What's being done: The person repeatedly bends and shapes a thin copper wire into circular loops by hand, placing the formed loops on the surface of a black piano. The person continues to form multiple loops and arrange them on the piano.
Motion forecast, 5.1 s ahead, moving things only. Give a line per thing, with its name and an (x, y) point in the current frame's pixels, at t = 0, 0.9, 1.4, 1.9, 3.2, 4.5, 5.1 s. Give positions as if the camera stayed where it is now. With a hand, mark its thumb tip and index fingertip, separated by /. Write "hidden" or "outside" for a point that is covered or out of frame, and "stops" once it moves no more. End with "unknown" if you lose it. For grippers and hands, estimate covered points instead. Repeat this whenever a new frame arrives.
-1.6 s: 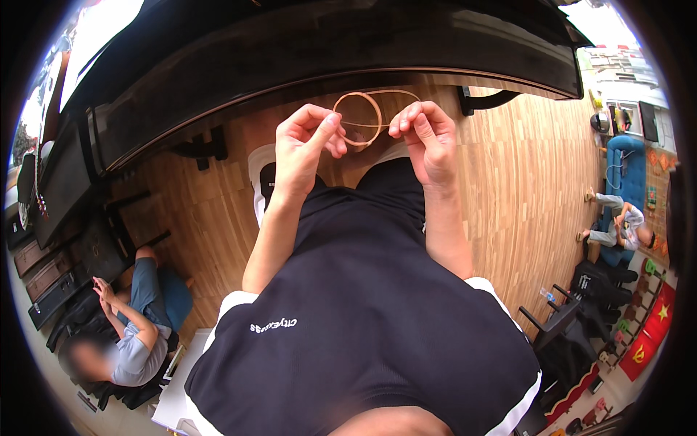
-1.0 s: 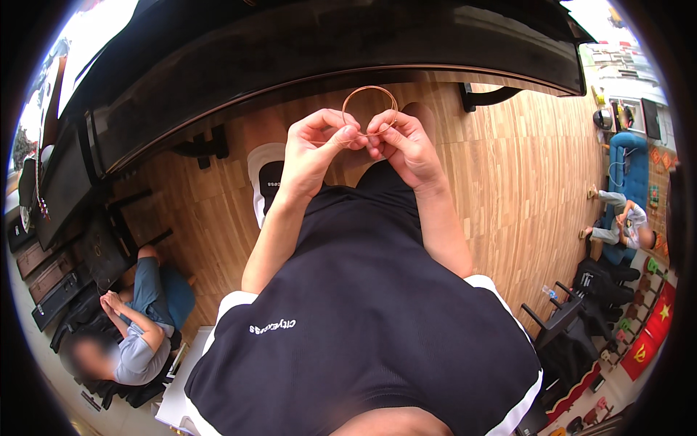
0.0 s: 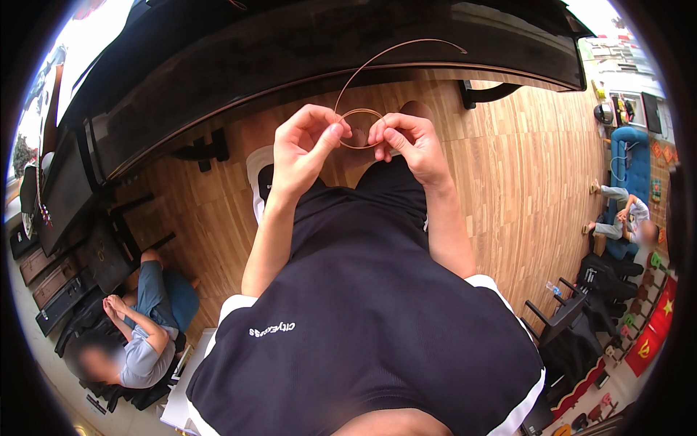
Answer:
thin copper wire: (360, 122) (352, 149) (356, 177) (356, 164) (352, 171) (380, 122) (391, 130)
left hand: (340, 125)/(340, 122) (301, 118)/(309, 113) (351, 154)/(364, 143) (306, 120)/(311, 113) (339, 146)/(349, 136) (329, 202)/(323, 211) (363, 124)/(367, 129)
right hand: (383, 131)/(376, 139) (385, 142)/(382, 149) (368, 143)/(362, 147) (373, 142)/(370, 147) (359, 142)/(360, 144) (398, 127)/(395, 125) (407, 145)/(412, 136)

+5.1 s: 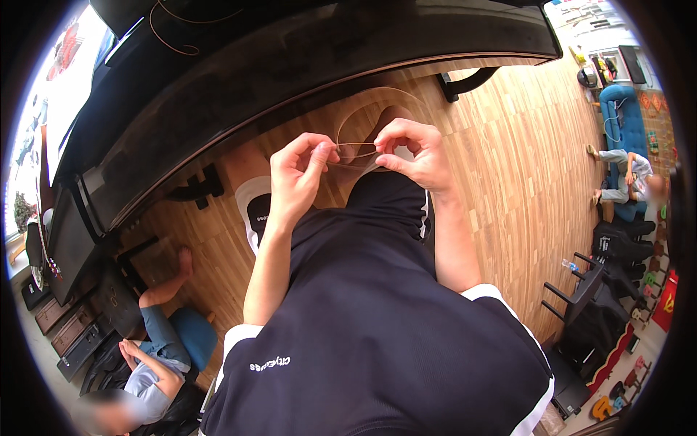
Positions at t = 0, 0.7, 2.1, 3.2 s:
thin copper wire: (357, 144) (282, 125) (105, 86) (651, 261)
left hand: (328, 144)/(334, 148) (299, 221)/(308, 226) unknown
right hand: (377, 157)/(380, 145) (482, 147)/(476, 145) (355, 218)/(349, 215) (422, 215)/(397, 221)

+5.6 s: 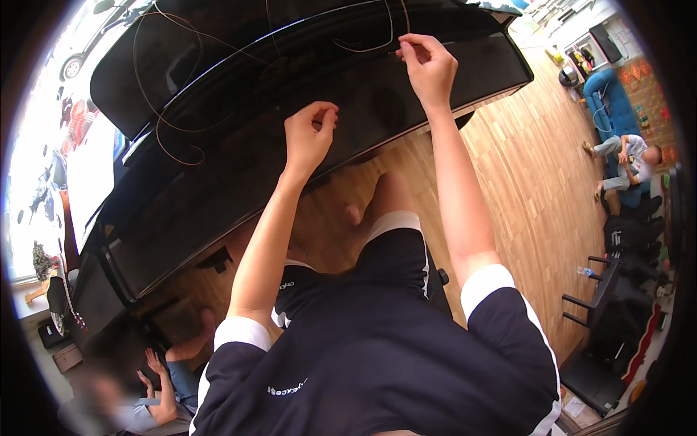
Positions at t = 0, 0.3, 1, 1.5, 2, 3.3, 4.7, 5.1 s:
thin copper wire: (405, 20) (392, 27) outside stops
thin copper wire: (160, 118) (160, 118) (160, 118) (160, 118) (165, 120) (127, 154) (126, 232) (132, 264)
thin copper wire: (147, 38) (147, 38) (147, 38) (147, 38) (164, 65) (189, 62) (117, 95) (117, 95)
left hand: (331, 112)/(336, 109) (331, 112)/(335, 110) (270, 139)/(273, 134) (222, 148)/(205, 147) (215, 145)/(214, 145) (182, 184)/(193, 179) (179, 212)/(188, 207) (144, 201)/(154, 198)
right hand: (406, 42)/(404, 38) (383, 48)/(384, 44) (370, 80)/(373, 68) (246, 137)/(236, 116) (225, 123)/(225, 119) (249, 99)/(258, 122) (204, 225)/(197, 227) (275, 235)/(310, 243)

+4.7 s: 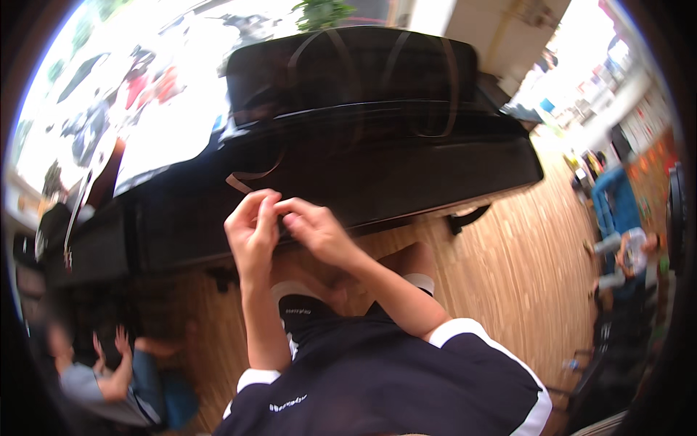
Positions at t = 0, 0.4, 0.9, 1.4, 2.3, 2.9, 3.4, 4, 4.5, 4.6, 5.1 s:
thin copper wire: (259, 174) (250, 200) (229, 207) (315, 258) (324, 252) (337, 259) (374, 246) (356, 266) (351, 289) (345, 295) (339, 291)
left hand: (271, 197)/(278, 197) (245, 172)/(256, 174) (190, 144)/(205, 142) (280, 267)/(285, 269) (330, 262)/(333, 260) (343, 260)/(347, 244) (358, 282)/(359, 281) (325, 270)/(326, 267) (316, 296)/(325, 298) (320, 303)/(328, 306) (337, 286)/(342, 287)
right hand: (287, 216)/(276, 217) (338, 247)/(361, 264) (357, 279)/(374, 287) (392, 240)/(392, 272) (353, 268)/(360, 291) (362, 270)/(361, 299) (357, 251)/(368, 270) (349, 284)/(363, 292) (350, 308)/(363, 310) (350, 319)/(365, 321) (353, 312)/(369, 323)

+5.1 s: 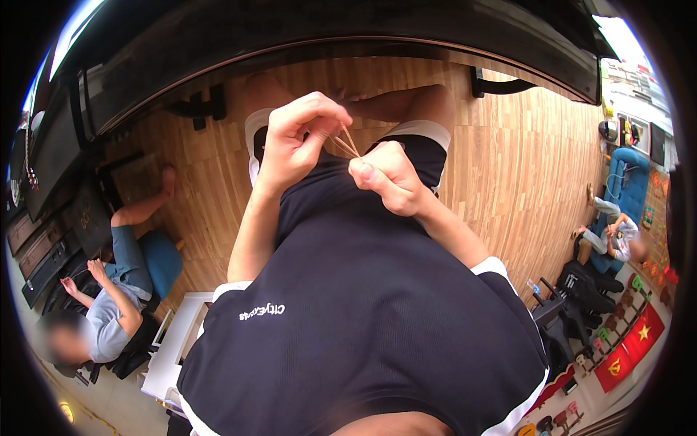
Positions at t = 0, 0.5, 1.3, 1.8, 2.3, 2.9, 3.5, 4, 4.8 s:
thin copper wire: (346, 142) (358, 124) (377, 95) (394, 219) (375, 104) (370, 121) (371, 107) (379, 99) (381, 121)
left hand: (336, 122)/(343, 125) (339, 98)/(345, 98) (353, 132)/(351, 132) (363, 184)/(387, 129) (340, 94)/(341, 121) (341, 84)/(321, 118) (349, 87)/(334, 113) (368, 111)/(364, 111) (328, 103)/(339, 108)
right hand: (357, 170)/(375, 185) (359, 190)/(341, 197) (362, 105)/(363, 123) (364, 163)/(391, 183) (405, 107)/(401, 137) (379, 116)/(372, 141) (389, 100)/(389, 122) (386, 100)/(390, 123) (392, 116)/(407, 133)

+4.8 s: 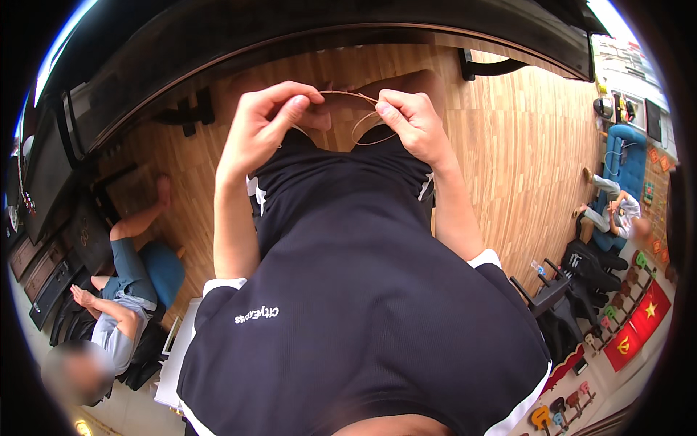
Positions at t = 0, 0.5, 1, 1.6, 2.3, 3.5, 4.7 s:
thin copper wire: (365, 111) (362, 126) (359, 113) (347, 115) (350, 116) (353, 93) (376, 88)
left hand: (307, 98)/(319, 102) (304, 100)/(310, 91) (316, 85)/(324, 80) (312, 74)/(322, 68) (300, 87)/(311, 86) (355, 112)/(346, 120) (316, 102)/(316, 92)
right hand: (375, 105)/(393, 121) (388, 118)/(410, 134) (389, 91)/(404, 121) (367, 99)/(385, 124) (368, 101)/(391, 123) (376, 77)/(382, 105) (413, 72)/(419, 97)

